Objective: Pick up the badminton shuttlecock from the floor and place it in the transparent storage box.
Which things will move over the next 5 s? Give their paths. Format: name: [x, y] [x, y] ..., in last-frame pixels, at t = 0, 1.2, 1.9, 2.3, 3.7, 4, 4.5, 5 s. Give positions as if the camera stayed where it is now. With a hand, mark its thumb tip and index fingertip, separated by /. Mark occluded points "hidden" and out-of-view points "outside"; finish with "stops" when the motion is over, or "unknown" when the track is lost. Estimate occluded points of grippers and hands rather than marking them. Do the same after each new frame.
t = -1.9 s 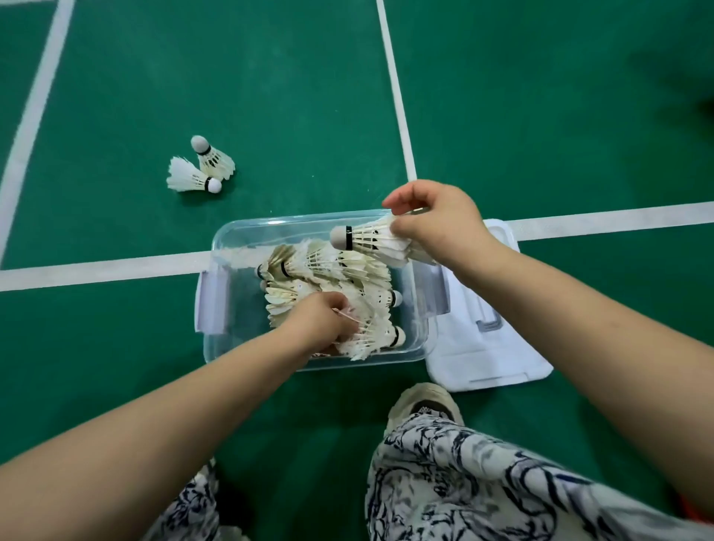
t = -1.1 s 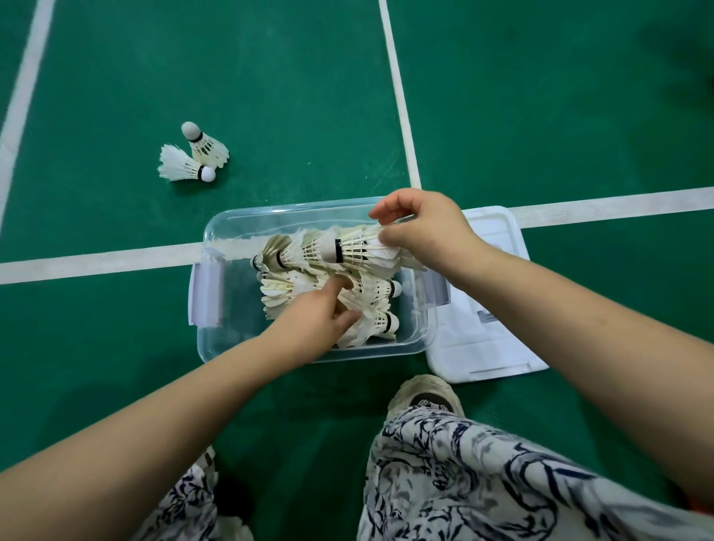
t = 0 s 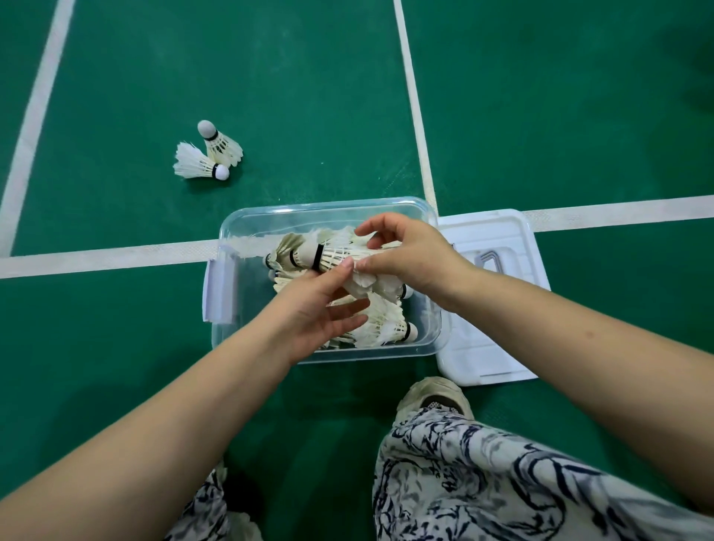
white feather shuttlecock: [331, 259] [316, 290] [367, 318] [343, 325] stops
white feather shuttlecock: [374, 276] [385, 271] [379, 275] [371, 269] [356, 273] [335, 254] [318, 252] [318, 252]
left hand: [357, 262]/[365, 270] [310, 287]/[312, 260] [378, 326]/[366, 294] [357, 294]/[348, 277] [341, 310]/[343, 286] [316, 257]/[318, 249] [231, 158]/[241, 155] [214, 162]/[185, 113]
right hand: [353, 264]/[353, 233] [372, 242]/[367, 233] [375, 243]/[362, 240] [370, 243]/[360, 237] [346, 264]/[338, 261] [341, 243]/[330, 242] [285, 174]/[269, 177] [246, 164]/[237, 170]

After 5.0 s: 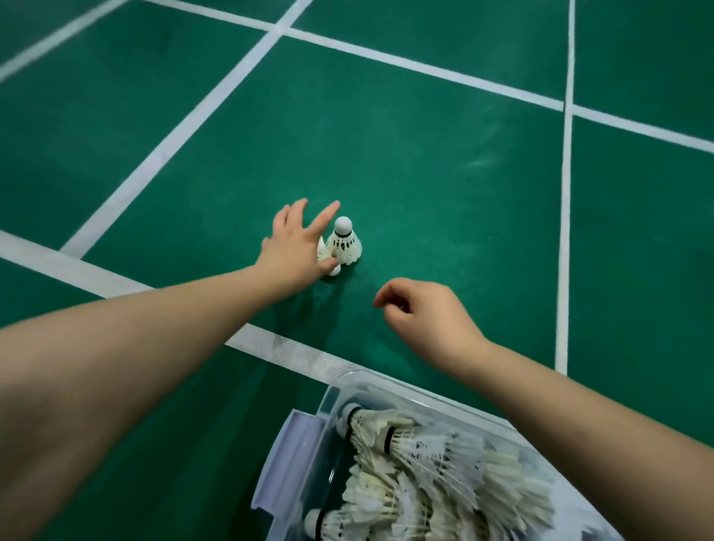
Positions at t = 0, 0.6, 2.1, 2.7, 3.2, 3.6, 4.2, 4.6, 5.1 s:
cream feather shuttlecock: [344, 242] [346, 255] [408, 462] [530, 500] [538, 512] [520, 532] outside outside outside
white feather shuttlecock: [327, 259] [326, 285] [435, 524] [441, 528] [436, 517] outside outside stops
left hand: [337, 261]/[334, 203] [339, 252]/[329, 247] [390, 466]/[399, 444] outside/[420, 450] [425, 486]/[409, 498] outside outside outside/[449, 474] [384, 469]/[374, 475]
right hand: [388, 303]/[371, 301] [418, 328]/[398, 325] outside/[457, 454] [512, 471]/[533, 408] [509, 481]/[538, 418] [490, 495]/[517, 427] [463, 521]/[496, 437] outside/[482, 426] [453, 487]/[483, 409]

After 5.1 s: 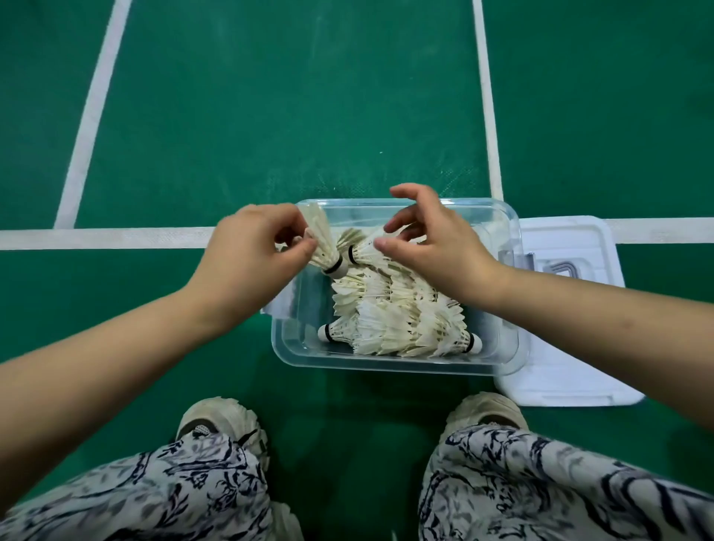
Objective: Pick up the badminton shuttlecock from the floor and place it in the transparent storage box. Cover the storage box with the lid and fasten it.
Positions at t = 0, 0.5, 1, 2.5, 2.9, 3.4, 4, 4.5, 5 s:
white plastic lid with gray handle: [563, 308] [563, 308] [563, 308] [569, 314] [636, 249] [604, 180] [415, 277] [403, 285] [400, 286]
cream feather shuttlecock: [321, 241] [339, 312] [348, 324] [403, 322] [403, 322] hidden hidden hidden hidden
left hand: [314, 234]/[308, 239] [330, 299]/[321, 306] [336, 321]/[325, 321] [555, 282]/[560, 252] [549, 272]/[569, 225] [522, 229]/[549, 154] [338, 243]/[326, 201] [327, 257]/[311, 221] [294, 245]/[278, 228]
right hand: [370, 235]/[386, 186] [411, 201]/[404, 193] [418, 202]/[412, 199] [563, 289]/[562, 282] [618, 211]/[598, 229] [554, 115]/[565, 150] [352, 244]/[373, 269] [336, 261]/[369, 275] [431, 253]/[436, 234]

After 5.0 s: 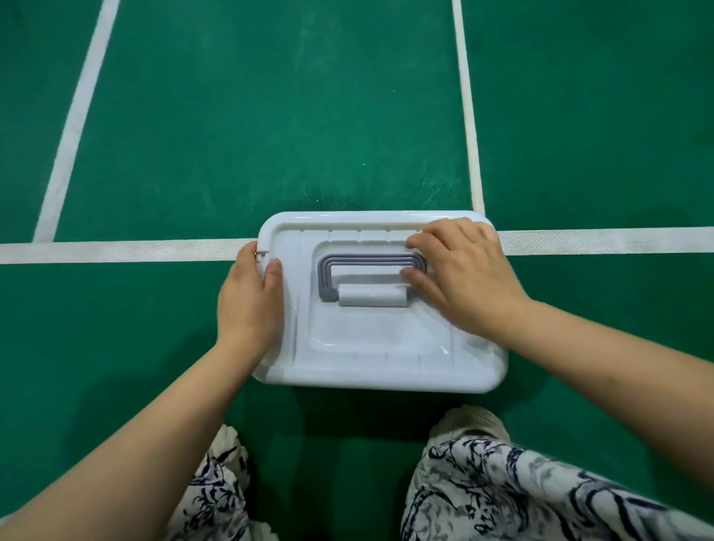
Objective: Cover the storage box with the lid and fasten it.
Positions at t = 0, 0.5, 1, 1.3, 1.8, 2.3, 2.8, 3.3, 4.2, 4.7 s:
white plastic lid with gray handle: [377, 299] [376, 298] [376, 298] [378, 298] [381, 293] [380, 282] [379, 282] [376, 281] [368, 275] [368, 275]
transparent storage box: [375, 309] [374, 313] [374, 313] [375, 314] [378, 308] [377, 298] [377, 297] [376, 297] [366, 281] [366, 281]
left hand: [271, 259]/[256, 241] [267, 256]/[266, 256] [250, 251]/[245, 265] [250, 253]/[251, 279] [269, 259]/[252, 269] [267, 247]/[253, 259] [270, 244]/[268, 244] [269, 244]/[262, 239] [376, 238]/[351, 198] [378, 176]/[352, 128]
right hand: [407, 267]/[414, 246] [477, 244]/[482, 251] [466, 253]/[491, 260] [471, 264]/[470, 268] [479, 248]/[479, 265] [481, 235]/[474, 248] [479, 237]/[476, 234] [479, 237]/[484, 224] [422, 279]/[437, 232] [422, 199]/[447, 157]

